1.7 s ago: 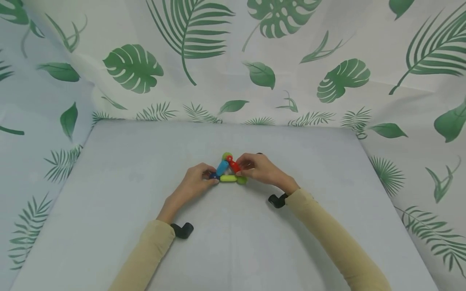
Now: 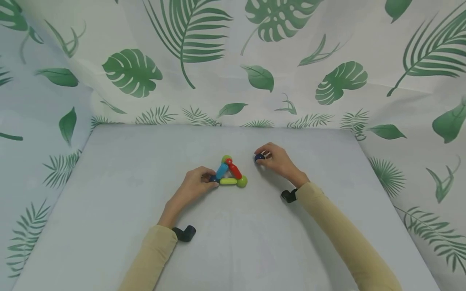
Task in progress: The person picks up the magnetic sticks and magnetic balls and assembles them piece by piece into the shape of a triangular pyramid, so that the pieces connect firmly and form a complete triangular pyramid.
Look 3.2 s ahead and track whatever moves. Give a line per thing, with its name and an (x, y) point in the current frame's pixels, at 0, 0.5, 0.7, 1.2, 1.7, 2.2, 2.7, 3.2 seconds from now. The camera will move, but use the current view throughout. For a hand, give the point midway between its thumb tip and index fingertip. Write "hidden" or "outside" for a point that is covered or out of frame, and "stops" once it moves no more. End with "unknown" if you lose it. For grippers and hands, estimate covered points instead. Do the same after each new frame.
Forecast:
dark blue magnetic ball: (259, 158) (257, 159) (256, 158) (244, 157) (231, 161) (229, 162) (229, 162) (229, 155)
right hand: (264, 158) (262, 160) (260, 159) (248, 158) (235, 162) (241, 162) (249, 175) (249, 172)

